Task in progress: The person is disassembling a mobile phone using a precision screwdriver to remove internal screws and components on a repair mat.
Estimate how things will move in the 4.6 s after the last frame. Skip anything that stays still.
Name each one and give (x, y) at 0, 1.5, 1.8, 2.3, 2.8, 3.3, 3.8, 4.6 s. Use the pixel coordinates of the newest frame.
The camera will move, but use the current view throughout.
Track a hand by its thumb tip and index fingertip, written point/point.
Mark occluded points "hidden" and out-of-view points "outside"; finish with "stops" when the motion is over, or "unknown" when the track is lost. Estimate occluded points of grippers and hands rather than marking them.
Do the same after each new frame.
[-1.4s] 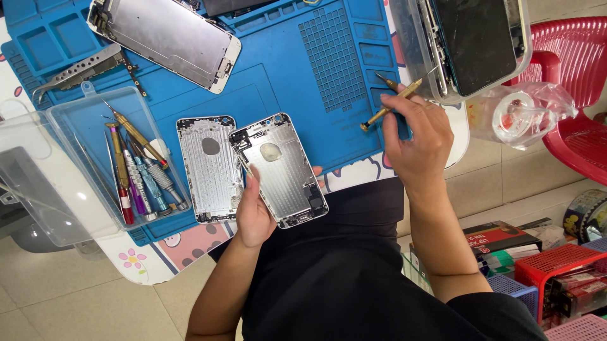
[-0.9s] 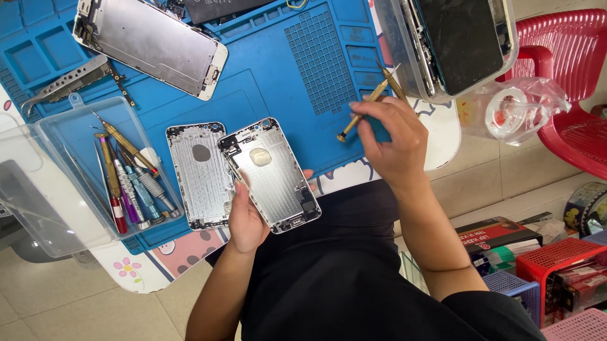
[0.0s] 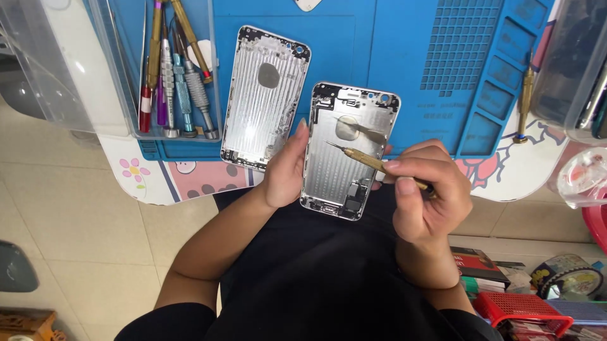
silver phone housing with black components: (349, 152) (357, 147) (356, 145) (350, 142) stops
gold precision screwdriver: (381, 166) (366, 166) (357, 163) (346, 151) (343, 149) (346, 146) (348, 146) (354, 153)
left hand: (299, 126)/(339, 127) (309, 123)/(355, 131) (305, 126)/(345, 122) (303, 121)/(343, 115) (304, 123)/(349, 122) (302, 123)/(345, 118) (304, 123)/(348, 121) (301, 121)/(341, 115)
right hand: (402, 172)/(400, 163) (365, 181)/(384, 157) (346, 175)/(362, 161) (346, 166)/(336, 146) (340, 163)/(333, 146) (343, 154)/(338, 138) (341, 157)/(351, 133) (343, 161)/(355, 139)

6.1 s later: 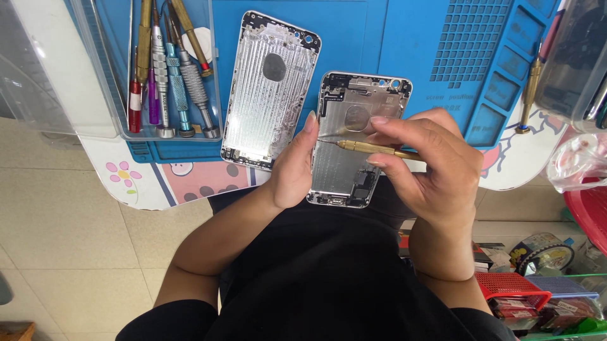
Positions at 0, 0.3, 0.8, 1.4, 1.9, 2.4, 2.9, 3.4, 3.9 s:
left hand: (306, 121)/(346, 115) (307, 120)/(349, 117) (309, 121)/(353, 119) (310, 121)/(353, 121) (309, 121)/(356, 123) (309, 120)/(351, 119) (309, 120)/(351, 118) (307, 116)/(344, 108) (308, 115)/(346, 110)
right hand: (360, 158)/(381, 119) (359, 159)/(379, 117) (363, 159)/(384, 114) (366, 156)/(387, 110) (367, 156)/(389, 109) (367, 162)/(389, 118) (366, 160)/(389, 119) (362, 158)/(378, 130) (364, 157)/(379, 130)

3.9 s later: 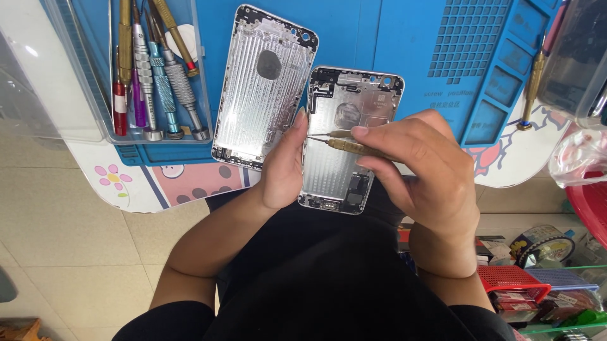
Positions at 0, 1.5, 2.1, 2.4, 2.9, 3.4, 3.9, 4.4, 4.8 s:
silver phone housing with black components: (348, 139) (346, 139) (344, 142) (345, 146) (345, 146) (344, 146) (345, 144) (343, 142) (329, 126)
gold precision screwdriver: (364, 151) (357, 155) (399, 147) (413, 142) (414, 146) (411, 143) (409, 147) (417, 146) (456, 87)
left hand: (298, 116)/(338, 110) (297, 115)/(335, 105) (300, 110)/(367, 109) (302, 112)/(368, 103) (342, 150)/(368, 129) (340, 136)/(376, 133) (341, 132)/(374, 138) (338, 131)/(374, 128) (312, 121)/(354, 94)
right hand: (353, 161)/(366, 134) (348, 159)/(357, 144) (393, 144)/(419, 120) (421, 129)/(425, 113) (437, 121)/(422, 120) (434, 119)/(416, 123) (430, 124)/(414, 127) (438, 129)/(423, 129) (457, 85)/(466, 66)

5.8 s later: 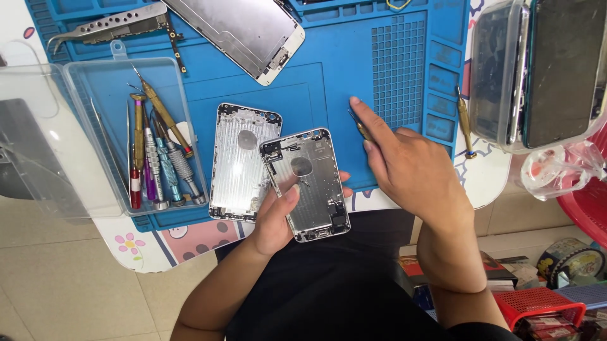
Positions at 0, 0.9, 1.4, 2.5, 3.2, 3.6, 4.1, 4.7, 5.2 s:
silver phone housing with black components: (305, 186) (305, 185) (306, 184) (315, 177) (305, 187) (305, 193) (307, 193) (305, 192) (299, 173)
gold precision screwdriver: (374, 142) (377, 153) (375, 145) (342, 219) (390, 150) (365, 113) (378, 116) (370, 135) (324, 198)
tiny metal bracket: (304, 184) (303, 182) (305, 182) (312, 175) hidden hidden (348, 111) stops
left hand: (294, 186)/(328, 162) (295, 184)/(326, 157) (296, 185)/(329, 161) (275, 167)/(315, 160) (267, 174)/(322, 158) (265, 180)/(326, 163) (265, 180)/(325, 161) (263, 175)/(322, 160) (258, 171)/(295, 152)
right hand: (367, 144)/(357, 97) (368, 150)/(366, 108) (369, 146)/(380, 83) (318, 200)/(326, 188) (374, 139)/(375, 141) (360, 109)/(361, 108) (362, 108)/(367, 106) (371, 136)/(371, 130) (317, 204)/(325, 191)

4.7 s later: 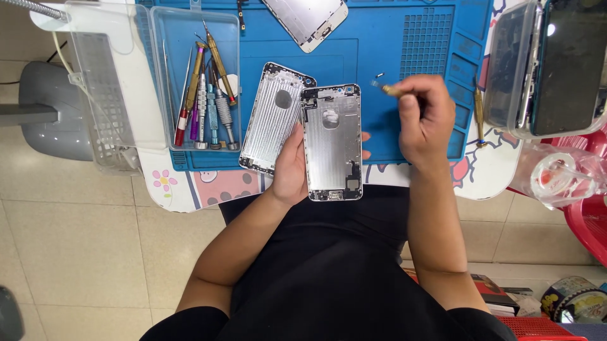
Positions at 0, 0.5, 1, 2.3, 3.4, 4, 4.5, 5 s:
silver phone housing with black components: (333, 142) (327, 129) (323, 124) (334, 125) (336, 131) (336, 132) (339, 132) (341, 135)
gold precision screwdriver: (402, 91) (352, 144) (355, 137) (356, 140) (355, 134) (353, 137) (356, 133) (359, 133)
left hand: (297, 118)/(352, 115) (289, 122)/(326, 109) (286, 121)/(329, 112) (297, 117)/(345, 106) (298, 122)/(329, 112) stops
right hand: (403, 91)/(403, 87) (345, 150)/(354, 137) (348, 144)/(355, 130) (350, 142)/(358, 134) (348, 151)/(348, 130) (353, 144)/(348, 127) (355, 140)/(354, 119) (354, 142)/(354, 113)

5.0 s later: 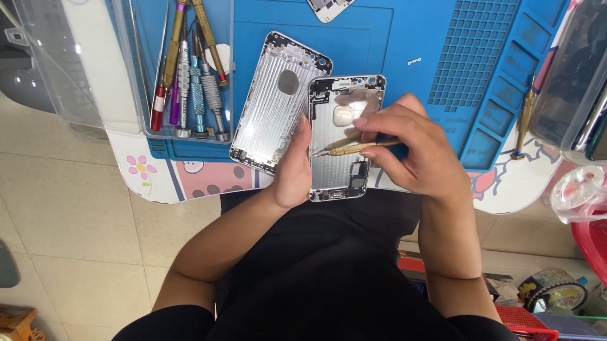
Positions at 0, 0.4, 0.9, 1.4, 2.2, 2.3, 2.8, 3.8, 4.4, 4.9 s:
silver phone housing with black components: (343, 138) (343, 138) (339, 138) (342, 138) (326, 133) (329, 135) (328, 135) (333, 135) stops
gold precision screwdriver: (364, 146) (360, 151) (354, 149) (358, 148) (450, 113) (462, 112) (431, 131) (431, 123) (435, 122) (434, 155)
left hand: (300, 120)/(336, 104) (299, 120)/(337, 104) (298, 120)/(337, 107) (298, 120)/(336, 105) (281, 114)/(357, 100) (281, 112)/(359, 99) (282, 110)/(358, 100) (287, 108)/(362, 102) (290, 110)/(362, 103) (287, 105)/(364, 99)
right hand: (357, 153)/(362, 123) (355, 161)/(358, 130) (347, 159)/(348, 132) (351, 159)/(356, 127) (449, 105)/(471, 96) (467, 104)/(477, 99) (430, 126)/(435, 102) (428, 124)/(435, 88) (431, 123)/(448, 76) (426, 147)/(435, 138)

